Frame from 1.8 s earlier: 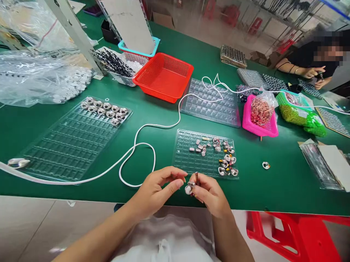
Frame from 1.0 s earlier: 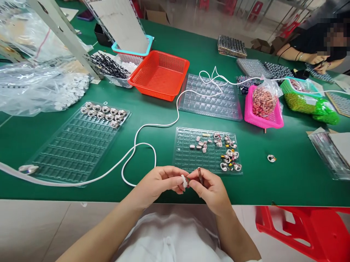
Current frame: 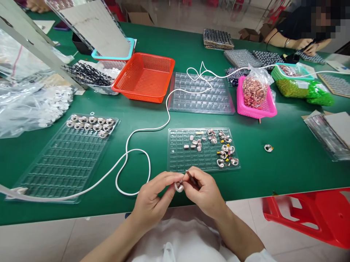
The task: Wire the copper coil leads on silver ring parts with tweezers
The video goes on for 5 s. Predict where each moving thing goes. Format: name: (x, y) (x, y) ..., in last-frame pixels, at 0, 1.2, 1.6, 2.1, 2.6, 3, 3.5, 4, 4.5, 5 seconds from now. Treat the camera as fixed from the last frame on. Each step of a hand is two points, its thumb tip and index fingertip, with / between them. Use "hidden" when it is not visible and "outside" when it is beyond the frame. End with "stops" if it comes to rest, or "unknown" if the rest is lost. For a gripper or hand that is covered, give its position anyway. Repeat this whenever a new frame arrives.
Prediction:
white and silver ring-shaped earbud shell: (179, 186) (178, 183) (177, 183) (176, 182) (173, 180) (174, 181) (174, 188) (178, 180) stops
metal tweezers: (192, 179) (193, 185) (195, 185) (190, 188) (188, 180) (185, 182) (183, 184) (187, 174) (184, 173) (183, 175)
left hand: (174, 184)/(186, 180) (179, 181)/(183, 179) (179, 180)/(181, 178) (179, 180)/(183, 180) (178, 176)/(182, 177) (179, 179)/(182, 179) (183, 188)/(184, 191) (178, 183)/(183, 174) (175, 183)/(177, 181) (174, 183)/(176, 183)
right hand: (184, 183)/(184, 188) (184, 185)/(185, 188) (183, 183)/(184, 187) (184, 185)/(178, 186) (181, 181)/(175, 182) (180, 185)/(175, 183) (183, 191)/(178, 192) (180, 180)/(181, 183) (177, 179)/(179, 181) (178, 180)/(176, 184)

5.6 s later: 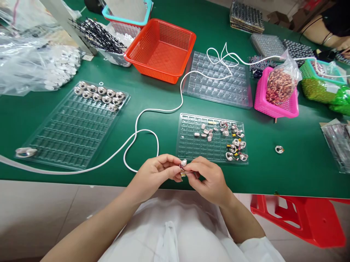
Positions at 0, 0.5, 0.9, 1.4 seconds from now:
metal tweezers: (192, 172) (201, 173) (217, 177) (214, 178)
left hand: (183, 168)/(182, 165) (183, 167)/(183, 164) (180, 159)/(181, 157) (182, 161)/(183, 158)
right hand: (190, 172)/(182, 172) (197, 173)/(187, 170) (204, 177)/(197, 171) (201, 178)/(205, 171)

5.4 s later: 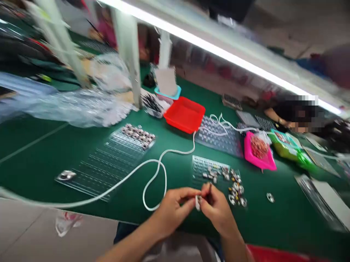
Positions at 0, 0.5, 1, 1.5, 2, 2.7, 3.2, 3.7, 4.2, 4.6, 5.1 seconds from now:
white and silver ring-shaped earbud shell: (198, 202) (197, 198) (201, 200) (202, 199) (205, 202) (205, 206) (203, 214) (206, 209) (205, 209) (205, 205) (200, 202)
metal tweezers: (209, 192) (214, 196) (216, 199) (218, 199) (216, 198) (215, 201) (214, 204) (217, 199) (214, 199) (214, 195) (221, 199)
left hand: (201, 202)/(205, 199) (200, 195)/(201, 194) (202, 197)/(201, 196) (203, 197)/(201, 193) (206, 200)/(205, 197) (203, 204)/(208, 202) (201, 208)/(206, 214) (204, 208)/(208, 209) (204, 208)/(208, 207) (206, 204)/(206, 203) (204, 204)/(203, 203)
right hand: (196, 201)/(202, 204) (207, 201)/(202, 204) (208, 202)/(205, 206) (210, 200)/(207, 206) (208, 200)/(205, 206) (206, 203)/(207, 207) (204, 209)/(207, 211) (206, 205)/(206, 208) (205, 204)/(207, 208) (206, 201)/(206, 205) (215, 203)/(210, 207)

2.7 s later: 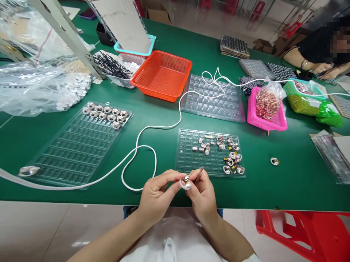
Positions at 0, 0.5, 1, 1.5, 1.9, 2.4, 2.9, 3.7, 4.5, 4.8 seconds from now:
white and silver ring-shaped earbud shell: (186, 183) (183, 192) (189, 185) (188, 186) (186, 182) (179, 181) (180, 179) (187, 174) (179, 174) (179, 175)
metal tweezers: (199, 176) (198, 179) (202, 174) (199, 174) (198, 170) (207, 173) (254, 175) (206, 146) (189, 188) (199, 185)
left hand: (183, 182)/(188, 179) (181, 186)/(188, 191) (185, 186)/(191, 186) (185, 186)/(190, 184) (187, 182)/(188, 180) (184, 182)/(183, 181) (183, 177)/(182, 179) (188, 172)/(189, 174) (183, 171)/(186, 174) (183, 173)/(186, 175)
right hand: (186, 181)/(191, 182) (185, 187)/(190, 188) (189, 181)/(189, 184) (187, 181)/(190, 183) (187, 178)/(190, 181) (198, 180)/(194, 183) (241, 175)/(231, 176) (210, 148)/(208, 148) (192, 181)/(186, 176) (194, 179)/(188, 172)

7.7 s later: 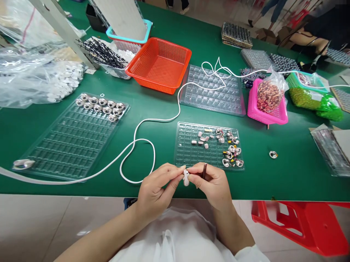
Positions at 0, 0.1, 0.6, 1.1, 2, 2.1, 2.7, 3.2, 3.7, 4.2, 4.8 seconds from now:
white and silver ring-shaped earbud shell: (186, 178) (186, 178) (186, 177) (188, 178) (183, 188) (184, 188) (188, 193) (199, 185) (199, 187) (191, 186) (182, 177)
metal tweezers: (204, 172) (204, 172) (204, 171) (203, 172) (198, 185) (199, 185) (195, 197) (206, 176) (214, 183) (206, 183) (191, 194)
left hand: (181, 177)/(194, 170) (180, 177)/(194, 169) (179, 176)/(192, 169) (182, 179)/(191, 171) (177, 186)/(187, 181) (179, 185)/(188, 182) (190, 184)/(183, 177) (206, 204)/(203, 167) (200, 200)/(201, 171) (190, 194)/(196, 167) (179, 173)/(180, 174)
right hand: (187, 176)/(187, 173) (187, 176)/(186, 173) (188, 175)/(187, 172) (188, 176)/(186, 172) (185, 184)/(181, 182) (185, 186)/(182, 183) (186, 193)/(178, 180) (193, 188)/(183, 186) (194, 190)/(188, 194) (182, 184)/(181, 190) (184, 182)/(181, 169)

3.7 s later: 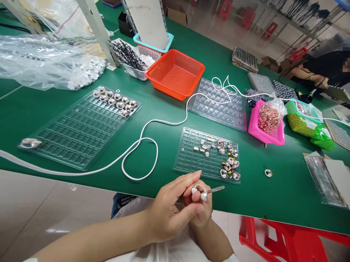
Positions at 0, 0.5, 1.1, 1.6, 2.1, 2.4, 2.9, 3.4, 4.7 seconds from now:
white and silver ring-shaped earbud shell: (200, 192) (192, 190) (184, 180) (185, 187) (186, 189) (188, 195) (189, 193) (186, 198) (189, 187)
metal tweezers: (213, 191) (205, 190) (192, 197) (194, 197) (195, 192) (198, 197) (193, 207) (190, 220) hidden
small silver-white cap: (195, 191) (189, 184) (187, 185) (185, 186) (187, 189) (190, 191) (189, 192) (186, 197) (193, 181)
left hand: (198, 205)/(204, 177) (189, 198)/(200, 172) (181, 175)/(182, 178) (188, 191)/(184, 189) (189, 195)/(181, 191) (194, 200)/(187, 197) (191, 207)/(196, 178) (191, 211)/(196, 187) (187, 194)/(186, 176)
right hand: (195, 194)/(186, 198) (183, 187)/(180, 193) (185, 186)/(186, 172) (183, 192)/(180, 180) (184, 195)/(179, 184) (187, 194)/(180, 192) (187, 196)/(181, 191) (184, 201)/(179, 198) (192, 187)/(186, 173)

